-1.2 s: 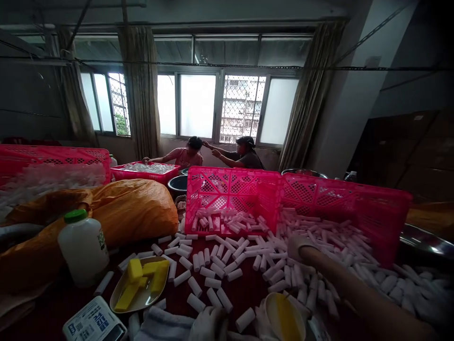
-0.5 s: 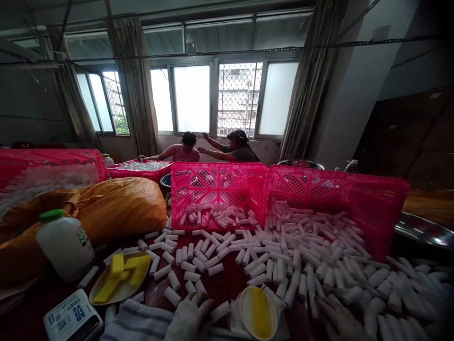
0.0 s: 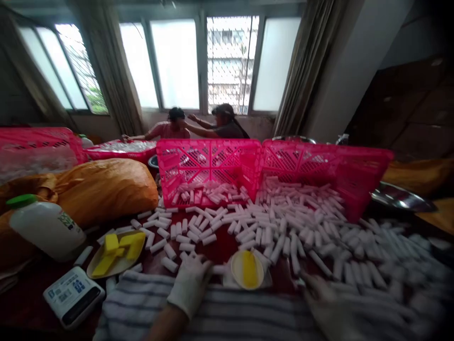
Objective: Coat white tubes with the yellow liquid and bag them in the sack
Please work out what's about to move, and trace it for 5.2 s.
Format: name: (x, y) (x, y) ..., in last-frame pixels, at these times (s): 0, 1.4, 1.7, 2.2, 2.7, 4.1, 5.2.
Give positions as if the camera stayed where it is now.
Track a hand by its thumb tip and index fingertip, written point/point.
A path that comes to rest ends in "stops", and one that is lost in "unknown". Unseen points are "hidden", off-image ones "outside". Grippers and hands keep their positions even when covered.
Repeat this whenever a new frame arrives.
white tube: hidden (265, 263) (262, 264) (255, 262) (255, 267) (257, 286) (253, 305)
white tube: (216, 270) (215, 255) (219, 261) (220, 263) (220, 264) (218, 267) (237, 301)
left hand: (208, 267)/(212, 264) (219, 257)/(218, 249) (222, 262)/(220, 257) (223, 264)/(221, 259) (222, 265)/(220, 259) (224, 270)/(219, 262) (241, 282)/(239, 305)

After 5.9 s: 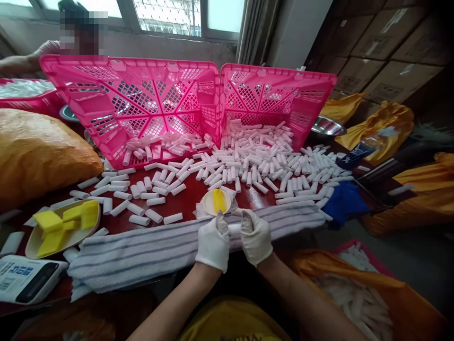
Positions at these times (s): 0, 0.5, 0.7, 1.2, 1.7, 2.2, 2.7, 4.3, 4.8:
white tube: hidden hidden (258, 186) (225, 195) (228, 196) (225, 202) (221, 207) (219, 230) hidden
white tube: hidden hidden (176, 214) (192, 203) (201, 201) (199, 203) (197, 204) (212, 232) hidden
left hand: (221, 214)/(226, 226) (178, 216)/(177, 209) (179, 213)/(178, 209) (195, 201)/(194, 198) (202, 207)/(201, 199) (200, 208)/(199, 199) (199, 206)/(198, 199) (214, 207)/(217, 227) (228, 219)/(221, 205)
right hand: (242, 212)/(233, 211) (293, 210)/(292, 210) (257, 188)/(259, 185) (230, 192)/(226, 190) (232, 202)/(229, 193) (230, 202)/(229, 198) (228, 210)/(225, 205) (224, 218)/(228, 225) unknown

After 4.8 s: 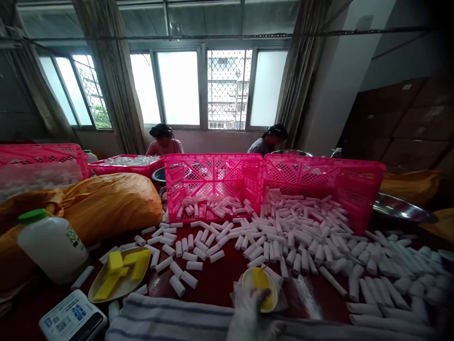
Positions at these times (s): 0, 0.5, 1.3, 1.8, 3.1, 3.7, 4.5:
yellow sponge strip on a stick: (262, 284) (263, 285) (263, 285) (265, 270) (264, 287) stops
clear plastic sheet: (279, 297) (279, 297) hidden hidden (282, 304) (270, 269) (244, 295)
left hand: (280, 325)/(268, 296) (263, 331)/(242, 263) (264, 316)/(248, 271) (265, 314)/(248, 270) (264, 309)/(249, 270) (261, 307)/(249, 271) (254, 310)/(249, 270)

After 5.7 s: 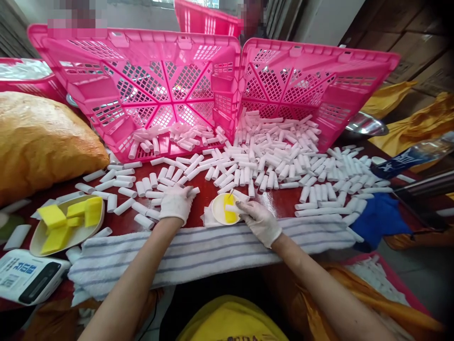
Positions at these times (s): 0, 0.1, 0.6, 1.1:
white tube: (233, 208) (234, 210) (233, 214) (239, 225)
white tube: (192, 192) (192, 194) (196, 205) (203, 213)
left hand: (196, 192)/(192, 190) (196, 193)/(191, 193) (200, 207)/(198, 200) (212, 216)/(209, 206)
right hand: (241, 215)/(236, 202) (241, 215)/(237, 202) (242, 217)/(240, 211) (242, 224)/(243, 221)

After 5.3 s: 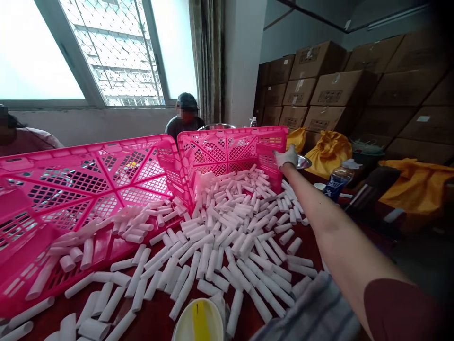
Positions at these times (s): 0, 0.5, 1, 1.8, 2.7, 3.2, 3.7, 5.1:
bunch of white tubes: (257, 188) (252, 202) (245, 220) (243, 256) stops
white tube: hidden hidden hidden (243, 285) (207, 333) outside (214, 339) outside
white tube: hidden hidden hidden (116, 312) outside outside outside outside

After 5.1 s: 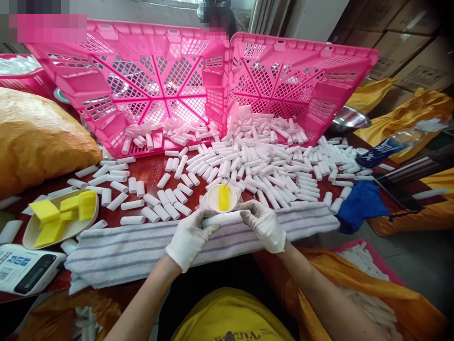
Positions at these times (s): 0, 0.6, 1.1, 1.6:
white tube: (231, 218) (305, 258) hidden hidden
white tube: (212, 221) (290, 262) hidden hidden
white tube: hidden hidden (258, 194) (238, 198)
left hand: (221, 224)/(218, 216) (227, 228)/(229, 225) unknown
right hand: (240, 210)/(238, 210) (301, 240)/(301, 251) (257, 199)/(264, 200) (246, 196)/(240, 193)

